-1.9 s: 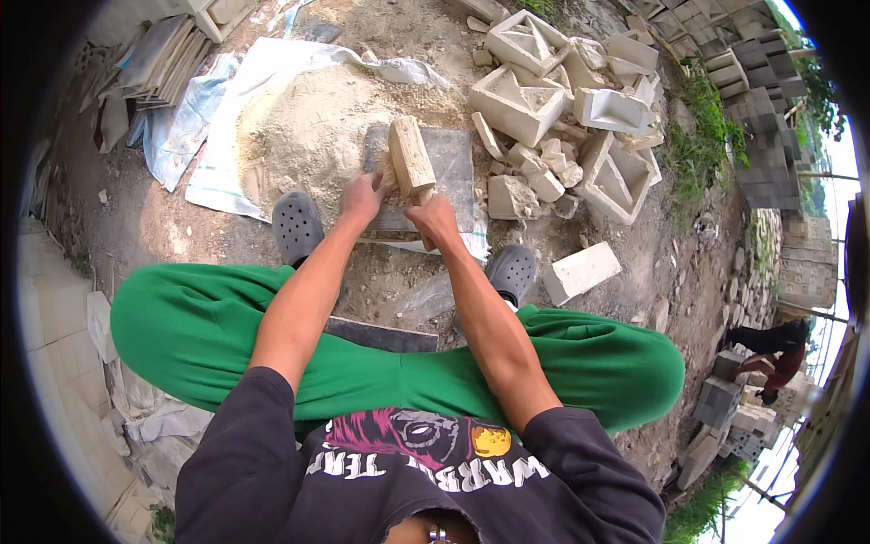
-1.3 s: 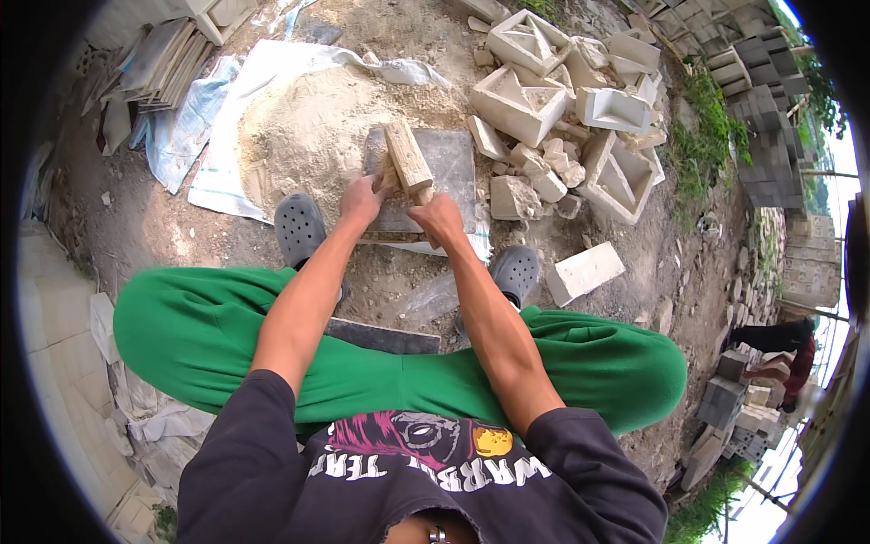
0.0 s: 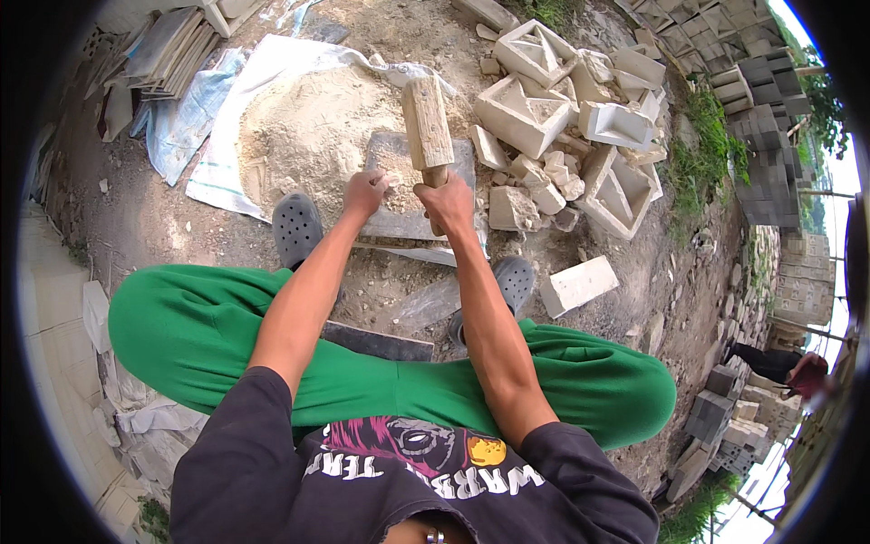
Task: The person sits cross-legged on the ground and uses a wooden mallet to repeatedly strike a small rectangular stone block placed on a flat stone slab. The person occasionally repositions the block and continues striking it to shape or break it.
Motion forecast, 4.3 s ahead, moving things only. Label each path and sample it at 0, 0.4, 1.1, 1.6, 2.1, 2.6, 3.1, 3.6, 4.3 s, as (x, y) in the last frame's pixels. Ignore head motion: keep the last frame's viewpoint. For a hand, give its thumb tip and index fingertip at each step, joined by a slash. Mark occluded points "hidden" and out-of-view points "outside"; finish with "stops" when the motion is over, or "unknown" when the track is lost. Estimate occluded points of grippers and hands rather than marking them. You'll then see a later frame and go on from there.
wooden mallet: (430, 133) (422, 164) (434, 131) (430, 138) (412, 142) (411, 141) (418, 151) (412, 158) (425, 136)
right hand: (421, 188)/(428, 190) (423, 213)/(431, 217) (425, 187)/(436, 185) (422, 190)/(431, 189) (418, 194)/(428, 189) (416, 195)/(424, 191) (420, 201)/(429, 201) (420, 209)/(429, 211) (415, 187)/(425, 187)

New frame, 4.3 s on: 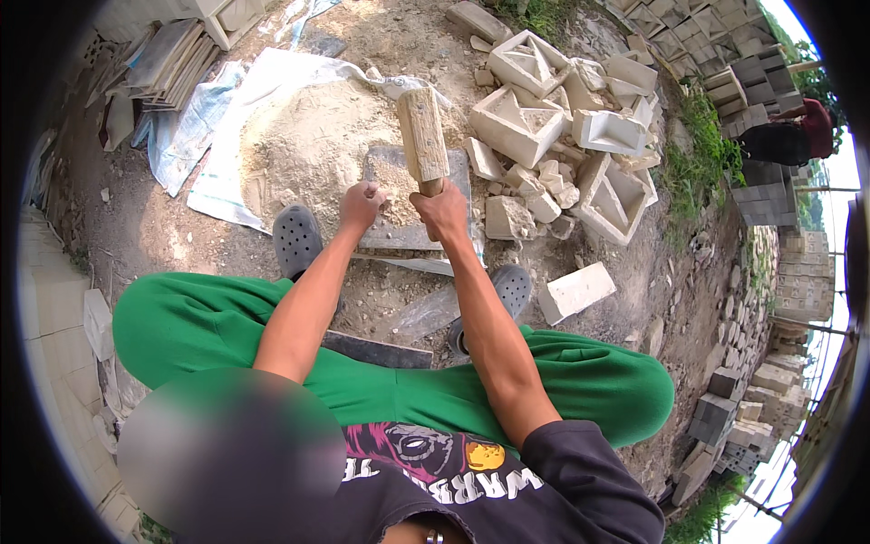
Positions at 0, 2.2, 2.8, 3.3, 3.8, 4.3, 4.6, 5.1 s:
wooden mallet: (426, 146) (417, 170) (413, 181) (407, 183) (446, 162) (454, 177) (439, 181) (427, 188)
left hand: (384, 194)/(374, 190) (392, 195)/(386, 196) (387, 191)/(386, 193) (387, 192)/(383, 191) (388, 192)/(380, 187) (392, 220)/(390, 211) (401, 198)/(395, 197) (399, 197)/(398, 193)
right hand: (415, 197)/(425, 196) (414, 217)/(425, 220) (415, 226)/(428, 226) (412, 228)/(423, 229) (435, 210)/(442, 215) (440, 224)/(447, 230) (431, 227)/(440, 234) (420, 235)/(429, 235)

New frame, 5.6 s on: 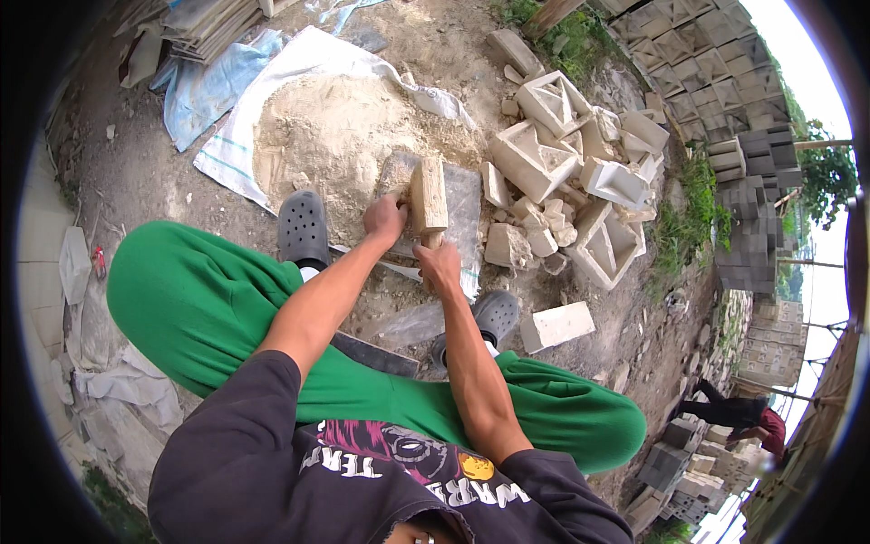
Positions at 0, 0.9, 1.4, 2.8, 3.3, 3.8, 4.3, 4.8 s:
wooden mallet: (430, 203) (428, 203) (428, 196) (418, 197) (421, 200) (420, 198) (436, 197) (444, 175)
left hand: (404, 205)/(404, 203) (397, 207)/(395, 198) (387, 191)/(385, 183) (392, 202)/(387, 196) (396, 202)/(386, 200) (390, 205)/(384, 200) (378, 191)/(376, 180) (386, 195)/(381, 188)
right hand: (419, 247)/(427, 248) (416, 246)/(425, 247) (416, 241)/(425, 242) (411, 241)/(420, 247) (417, 242)/(429, 244) (419, 241)/(428, 243) (420, 241)/(425, 250) (424, 227)/(430, 233)

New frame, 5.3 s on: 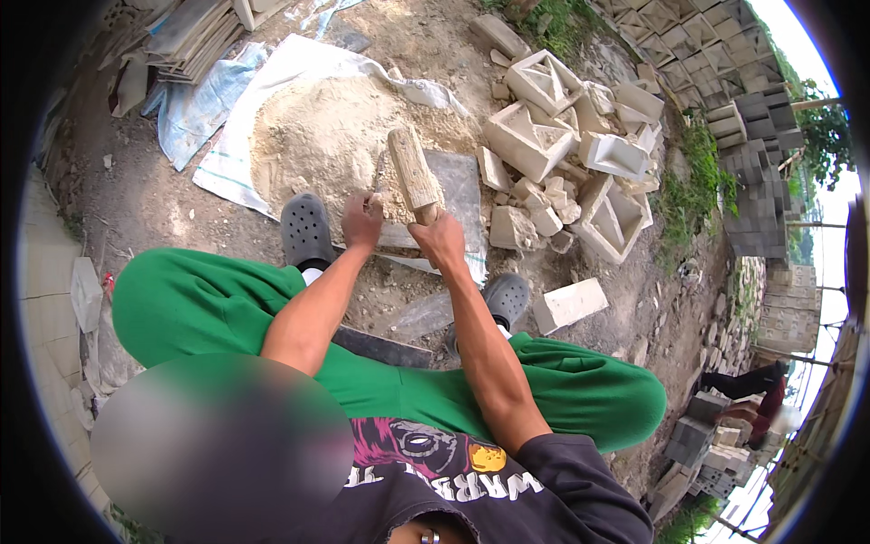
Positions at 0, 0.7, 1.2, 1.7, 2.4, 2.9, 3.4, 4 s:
wooden mallet: (415, 177) (414, 197) (447, 182) (440, 171) (453, 161) (423, 188) (431, 197) (441, 193)
left hand: (378, 202)/(372, 196) (376, 216)/(373, 205) (387, 217)/(384, 209) (394, 208)/(392, 199) (394, 204)/(392, 197) (379, 207)/(375, 201) (390, 206)/(386, 198) (390, 207)/(386, 198)
right hand: (415, 229)/(426, 227) (421, 241)/(435, 242) (436, 229)/(442, 237) (427, 222)/(434, 228) (433, 213)/(439, 218) (419, 238)/(430, 238) (432, 242)/(444, 239) (432, 237)/(441, 242)

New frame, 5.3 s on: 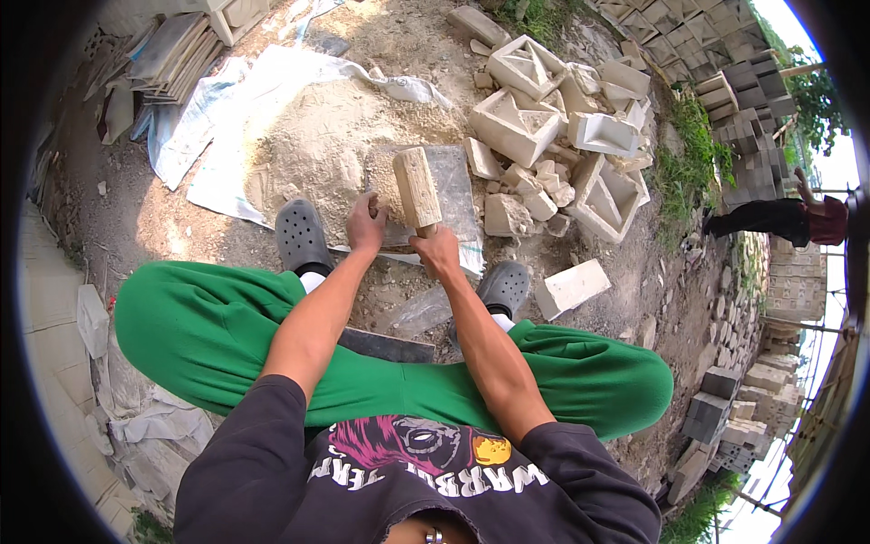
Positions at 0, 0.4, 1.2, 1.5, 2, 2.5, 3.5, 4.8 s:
wooden mallet: (419, 194) (416, 193) (420, 180) (424, 174) (412, 174) (411, 181) (402, 189) (414, 172)
right hand: (415, 239)/(425, 243) (407, 236)/(417, 245) (409, 221)/(414, 228) (411, 217)/(413, 225) (410, 219)/(417, 226) (410, 223)/(418, 231) (404, 230)/(411, 238) (406, 216)/(413, 223)

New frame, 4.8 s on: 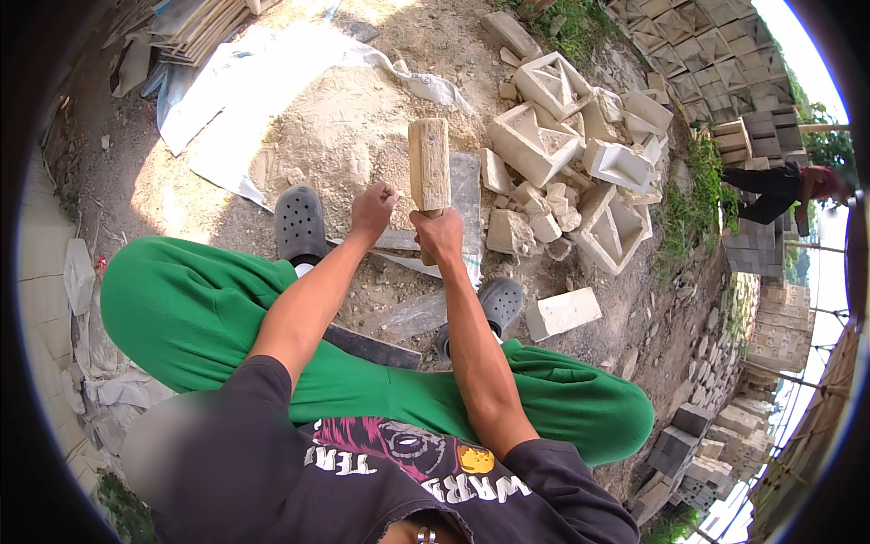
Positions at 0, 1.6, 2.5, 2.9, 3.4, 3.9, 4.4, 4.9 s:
wooden mallet: (430, 175) (423, 183) (432, 195) (445, 188) (421, 187) (426, 197) (424, 201) (419, 200)
left hand: (395, 195)/(392, 195) (385, 196)/(385, 190) (387, 220)/(387, 204) (402, 203)/(400, 190) (398, 201)/(399, 195) (404, 202)/(403, 200) (392, 188)/(393, 189) (381, 189)/(382, 186)
right hand: (415, 220)/(420, 228) (409, 226)/(415, 232) (420, 236)/(426, 246) (430, 228)/(434, 239) (413, 228)/(419, 235) (421, 233)/(427, 242) (422, 239)/(429, 247) (418, 241)/(428, 250)

